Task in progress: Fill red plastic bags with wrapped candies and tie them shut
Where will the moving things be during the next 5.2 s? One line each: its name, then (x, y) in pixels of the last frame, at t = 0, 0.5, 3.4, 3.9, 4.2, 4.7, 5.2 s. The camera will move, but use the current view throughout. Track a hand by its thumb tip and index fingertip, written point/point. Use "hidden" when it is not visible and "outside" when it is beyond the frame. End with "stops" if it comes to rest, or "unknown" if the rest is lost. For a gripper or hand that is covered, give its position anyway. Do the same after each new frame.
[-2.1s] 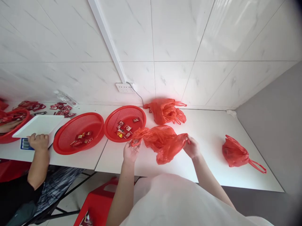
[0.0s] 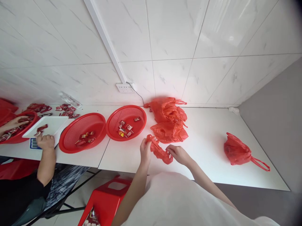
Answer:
red plastic bag: (160, 152) (158, 146) (161, 153) (155, 151) stops
left hand: (153, 139)/(154, 139) (161, 144)/(161, 148) unknown
right hand: (169, 149)/(166, 153) (166, 146)/(164, 150) (162, 157)/(161, 148) unknown

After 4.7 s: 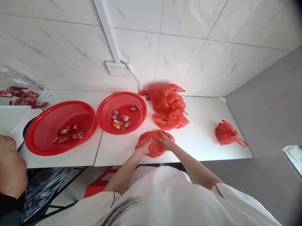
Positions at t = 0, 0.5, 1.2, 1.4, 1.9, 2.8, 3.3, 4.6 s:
red plastic bag: (156, 143) (159, 142) (157, 139) (156, 143) (172, 188) stops
round red plastic basket: (122, 113) (122, 113) (123, 114) (123, 115) (128, 119) (141, 119) (120, 118) (152, 123)
red snack packet: hidden hidden hidden hidden (124, 131) (155, 126) (166, 141) hidden
handful of wrapped candies: (120, 122) (120, 122) (120, 122) (120, 122) (120, 122) (120, 122) (120, 122) (156, 133)
right hand: (162, 151)/(155, 135) (163, 148)/(156, 131) (162, 142)/(156, 129) (160, 141)/(156, 132) (158, 149)/(155, 150) (155, 129)/(154, 130) (168, 142)/(165, 142) (154, 135)/(154, 135)

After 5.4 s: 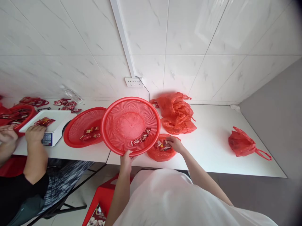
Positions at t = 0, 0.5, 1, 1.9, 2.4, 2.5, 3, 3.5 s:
round red plastic basket: (131, 126) (151, 125) (154, 124) (118, 125) (131, 122) (133, 121) (150, 121) (123, 118)
handful of wrapped candies: (141, 138) (152, 139) (152, 141) (163, 139) (159, 142) stops
dark red wrapped candy: hidden hidden (141, 128) (141, 128) (141, 128) (141, 128) (155, 137) (166, 142)
left hand: (132, 151)/(131, 148) (145, 152)/(145, 148) (149, 151)/(148, 146) (121, 150)/(119, 148) (130, 146)/(129, 144) (132, 146)/(130, 143) (140, 146)/(139, 143) (128, 143)/(126, 142)
right hand: (170, 142)/(166, 139) (154, 139)/(155, 132) (149, 143)/(146, 140) (165, 138)/(164, 138) (166, 138)/(165, 135) (167, 135)/(165, 131) (154, 139)/(152, 140) (168, 135)/(167, 137)

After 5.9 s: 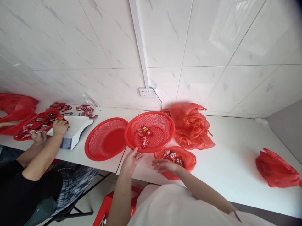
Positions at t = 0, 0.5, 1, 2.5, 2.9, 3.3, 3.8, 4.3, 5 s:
red plastic bag: (176, 161) (176, 161) (176, 161) (179, 162) (172, 165) (180, 160) (185, 169) (183, 161) (187, 166)
round red plastic basket: (150, 132) (138, 125) (147, 123) stops
left hand: (139, 149)/(139, 147) (132, 139)/(133, 138) (109, 132)/(114, 131) (178, 147)/(177, 154) (170, 143)/(176, 141) (181, 157)/(186, 156) (178, 161)/(183, 166) (174, 148)/(178, 143) (180, 149)/(182, 153)
right hand: (157, 165)/(153, 163) (182, 160)/(176, 159) (190, 155)/(188, 151) (181, 150)/(175, 146) (191, 147)/(191, 147) (189, 156)/(184, 153) (181, 150)/(175, 150) (179, 151)/(184, 153) (187, 156)/(184, 154)

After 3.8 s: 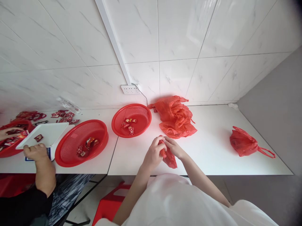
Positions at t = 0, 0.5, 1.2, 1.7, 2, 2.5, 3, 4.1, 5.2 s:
red plastic bag: (168, 155) (166, 148) (168, 152) (165, 147) (165, 141) (168, 150) (186, 155) (224, 136) (224, 136)
red plastic bag: hidden hidden hidden hidden hidden hidden hidden (173, 130) (156, 141)
left hand: (162, 150)/(166, 153) (158, 139)/(162, 134) (162, 138)/(166, 142) (158, 136)/(164, 137) (147, 136)/(150, 143) (154, 144)/(153, 151) (154, 147)/(154, 151) (158, 149)/(157, 152) (151, 140)/(153, 137)
right hand: (163, 139)/(159, 141) (163, 140)/(168, 142) (168, 143)/(166, 142) (176, 133)/(171, 133) (187, 136)/(181, 133) (176, 143)/(173, 141) (194, 151)/(189, 149) (177, 129)/(175, 129) (169, 153)/(166, 153)

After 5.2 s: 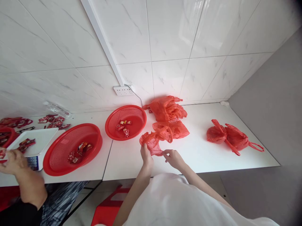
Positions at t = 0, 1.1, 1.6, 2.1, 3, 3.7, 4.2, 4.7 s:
red plastic bag: (152, 143) (163, 150) (162, 154) (162, 157) (161, 151) (159, 154) (157, 147) (158, 147)
left hand: (146, 143)/(149, 139) (154, 152)/(155, 146) (164, 159)/(159, 152) (157, 156)/(158, 151) (156, 153)/(157, 146) (158, 167)/(156, 148) (130, 135)/(132, 136) (132, 138)/(133, 136)
right hand: (165, 154)/(162, 154) (167, 143)/(170, 144) unknown

